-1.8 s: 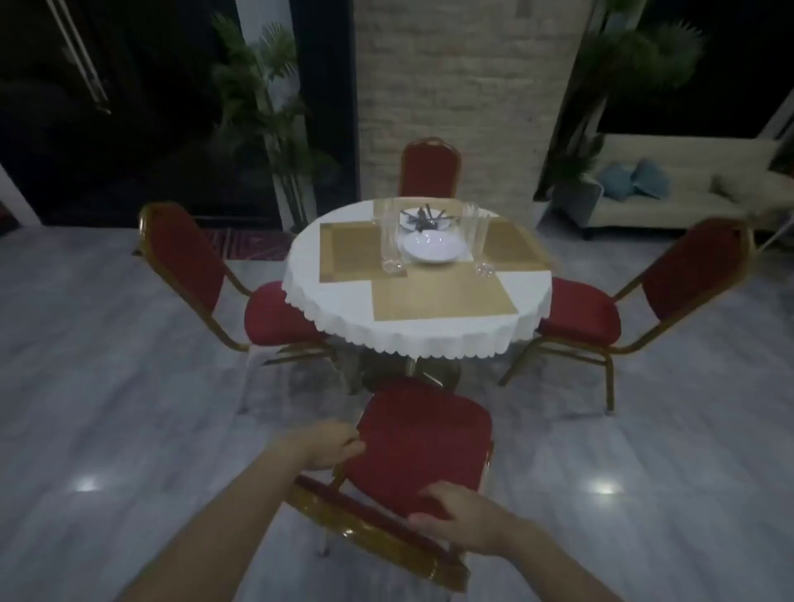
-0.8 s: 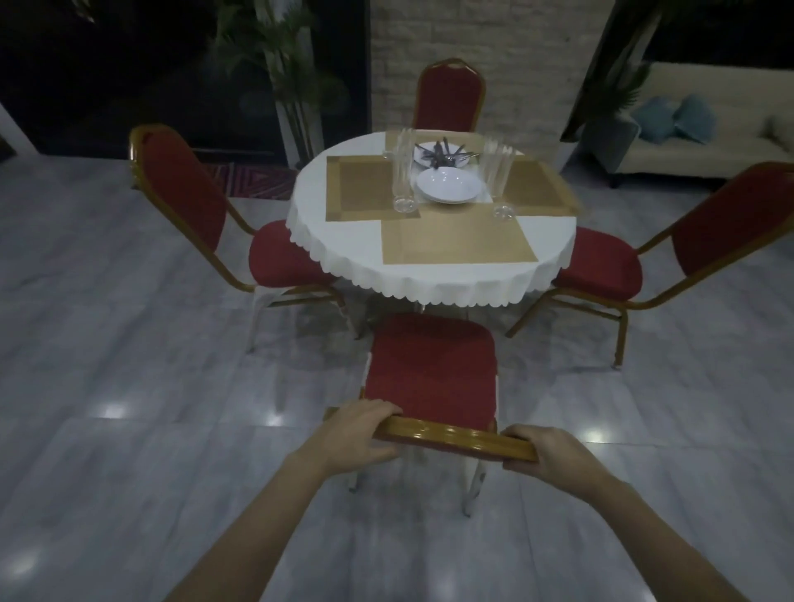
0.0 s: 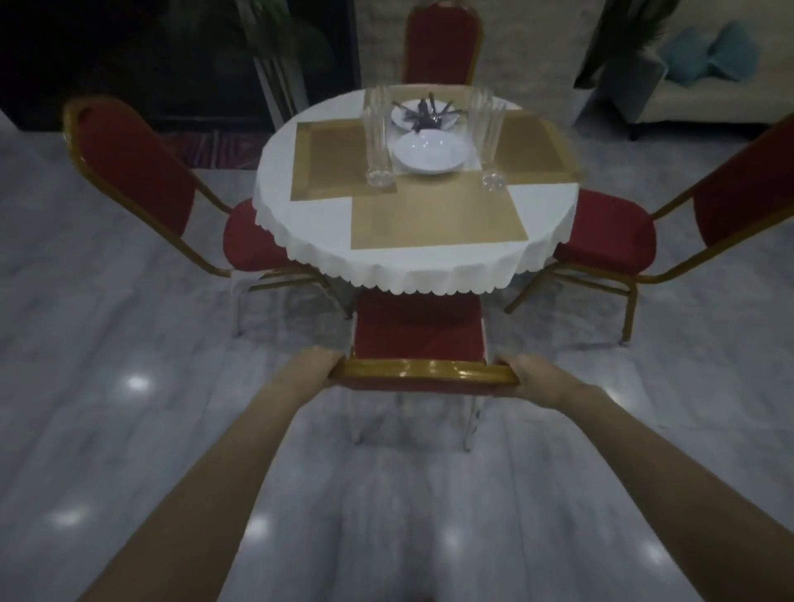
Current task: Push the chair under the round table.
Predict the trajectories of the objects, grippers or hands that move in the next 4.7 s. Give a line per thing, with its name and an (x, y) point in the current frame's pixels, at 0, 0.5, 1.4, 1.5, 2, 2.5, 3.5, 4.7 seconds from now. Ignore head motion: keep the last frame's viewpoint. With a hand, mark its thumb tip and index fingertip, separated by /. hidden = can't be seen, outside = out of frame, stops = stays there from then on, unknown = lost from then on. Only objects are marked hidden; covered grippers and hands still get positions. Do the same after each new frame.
red padded chair with gold frame: (419, 354) (421, 346) (331, 318) stops
red padded chair with gold frame: (180, 205) (180, 205) (180, 205) (180, 205) (180, 205) (180, 205) (180, 205) (162, 141)
left hand: (335, 379)/(338, 371) (346, 369)/(343, 358) outside outside outside outside (126, 73)/(142, 76) (101, 91)/(98, 85)
right hand: (492, 395)/(497, 377) (490, 378)/(493, 362) (43, 219)/(79, 225) (5, 218)/(49, 225) outside outside (156, 100)/(175, 114) (74, 130)/(72, 128)

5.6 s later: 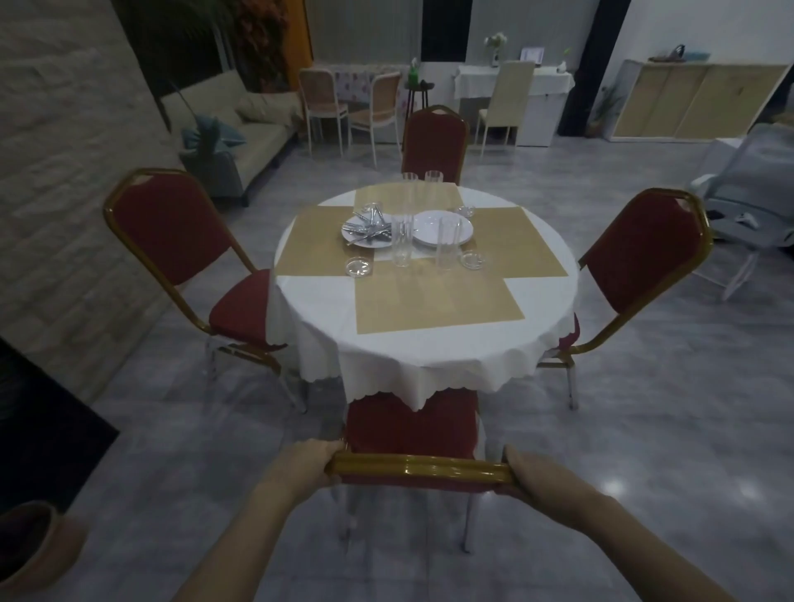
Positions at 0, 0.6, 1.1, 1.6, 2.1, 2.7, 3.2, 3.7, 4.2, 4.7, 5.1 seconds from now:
red padded chair with gold frame: (416, 447) (420, 451) (401, 478) stops
red padded chair with gold frame: (205, 267) (205, 267) (205, 267) (205, 267) (205, 267) (205, 267) (205, 267) (205, 267) (215, 265) (203, 245) (201, 235)
left hand: (341, 473)/(343, 462) (357, 483)/(352, 471) (303, 420)/(290, 400) (43, 360)/(50, 359) (3, 284)/outside outside (41, 175)/(46, 177) (153, 148)/(165, 138) (179, 179)/(186, 184) (165, 184)/(174, 188) (157, 186)/(167, 189)
right hand: (493, 490)/(507, 476) (511, 494)/(521, 483) (418, 394)/(432, 410) (140, 322)/(154, 334) (39, 247)/(80, 261) outside/(19, 194) (67, 147)/(84, 147) (182, 137)/(205, 145) (149, 163)/(174, 183) (111, 190)/(133, 188) (115, 200)/(121, 204)

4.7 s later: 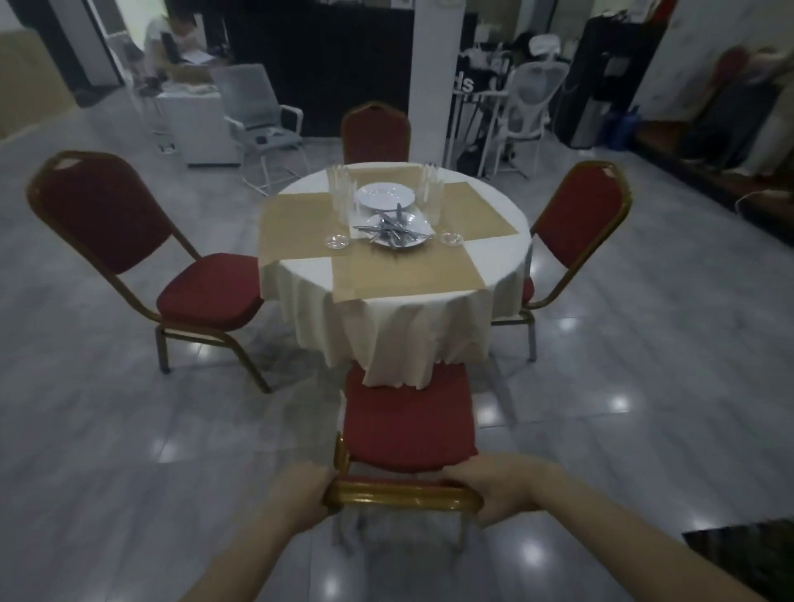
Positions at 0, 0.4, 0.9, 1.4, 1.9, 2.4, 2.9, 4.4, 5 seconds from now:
red padded chair with gold frame: (407, 449) (398, 447) (408, 417) (414, 388) (419, 385) (376, 380) stops
left hand: (340, 504)/(334, 492) (357, 512)/(358, 486) (362, 453)/(365, 431) (378, 409)/(378, 390) (361, 399)/(363, 383) (175, 336)/(169, 326) outside outside (50, 125)/(58, 120)
right hand: (476, 521)/(441, 486) (500, 484)/(502, 466) (496, 431)/(498, 417) (495, 389)/(501, 380) (506, 374)/(492, 364) (258, 316)/(254, 299) outside outside (93, 109)/(114, 111)

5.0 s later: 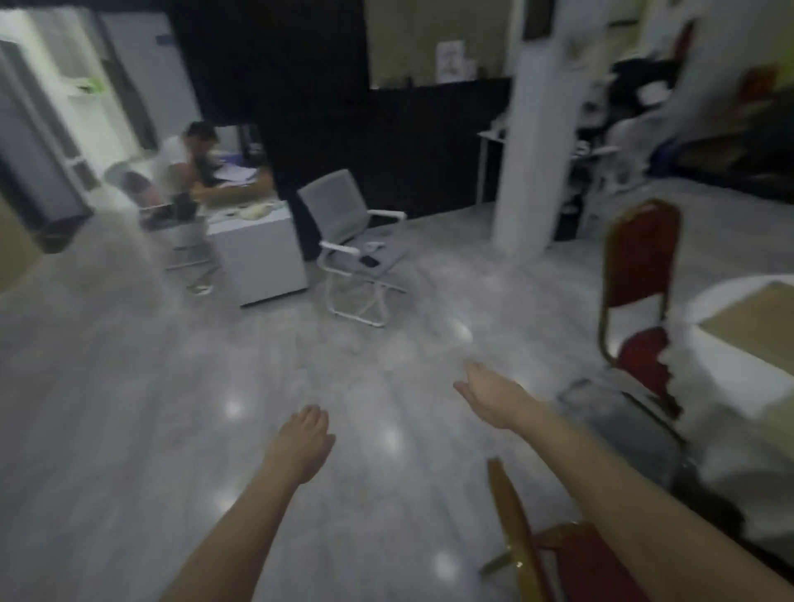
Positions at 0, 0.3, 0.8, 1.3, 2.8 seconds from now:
red padded chair with gold frame: (552, 546) (552, 546) (593, 599) (593, 585) (754, 545)
left hand: (328, 429)/(320, 403) (496, 396)/(501, 376) (554, 514)/(529, 519) (507, 543)/(511, 511) (671, 492)/(692, 483)
right hand: (457, 377)/(471, 360) (646, 468)/(666, 467) outside outside outside

